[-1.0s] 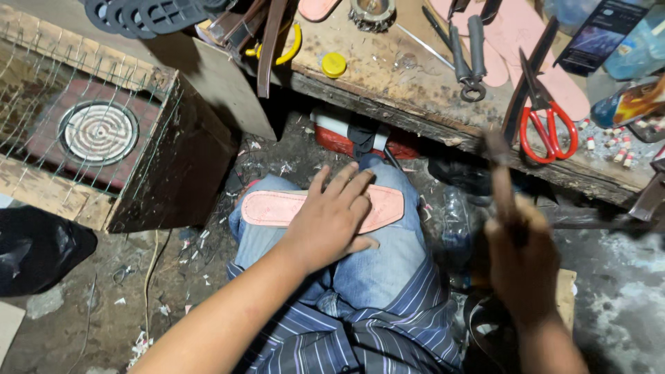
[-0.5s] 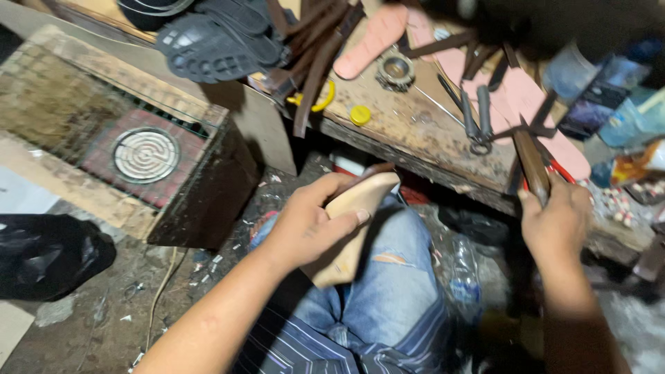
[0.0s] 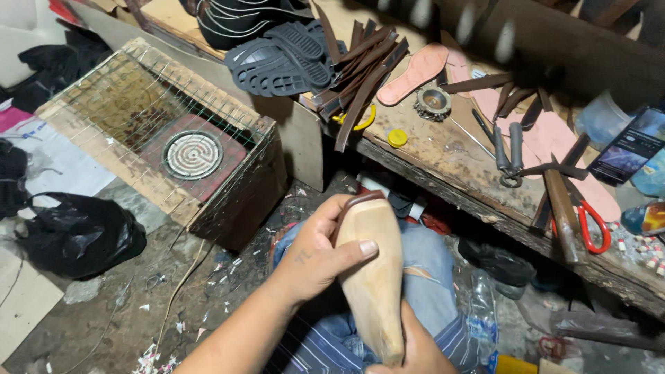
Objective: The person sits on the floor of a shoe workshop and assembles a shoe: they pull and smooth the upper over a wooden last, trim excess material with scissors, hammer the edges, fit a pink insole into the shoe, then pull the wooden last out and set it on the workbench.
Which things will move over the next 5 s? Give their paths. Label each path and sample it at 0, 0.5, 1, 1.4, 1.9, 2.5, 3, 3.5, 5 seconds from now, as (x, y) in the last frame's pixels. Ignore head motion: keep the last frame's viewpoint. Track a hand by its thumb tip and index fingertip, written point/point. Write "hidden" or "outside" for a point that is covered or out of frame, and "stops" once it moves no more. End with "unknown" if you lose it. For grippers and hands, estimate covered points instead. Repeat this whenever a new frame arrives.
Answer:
wooden shoe last with pink insole and brown trim: (374, 275) (354, 268) (334, 238) (306, 261) (306, 279) (295, 271) (303, 280) (297, 284) (311, 287)
left hand: (371, 245)/(377, 204) (324, 198)/(343, 185) (284, 189)/(302, 188) (288, 206)/(320, 190) (283, 219)/(330, 214) (269, 227)/(309, 202) (297, 240)/(321, 208) (298, 238)/(313, 216) (318, 237)/(323, 215)
right hand: (371, 360)/(389, 285) (377, 360)/(381, 283) (374, 306)/(385, 251) (353, 349)/(340, 309) (344, 369)/(327, 325) (344, 368)/(324, 322) (349, 368)/(330, 326) (343, 368)/(325, 330) outside/(323, 309)

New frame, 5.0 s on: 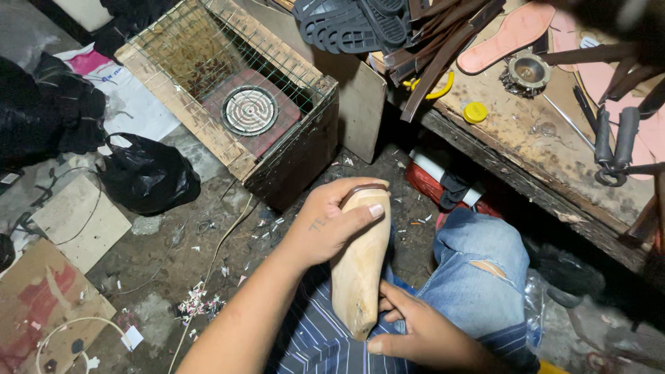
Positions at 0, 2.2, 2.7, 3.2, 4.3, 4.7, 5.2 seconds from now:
wooden shoe last with pink insole and brown trim: (361, 260) (235, 126) (237, 116) (237, 114) (383, 221) (422, 238) (565, 153)
left hand: (378, 210)/(384, 188) (235, 155)/(232, 144) (241, 135)/(236, 130) (237, 136)/(232, 131) (363, 300)/(343, 222) (364, 252)/(368, 225) (344, 214)/(349, 207)

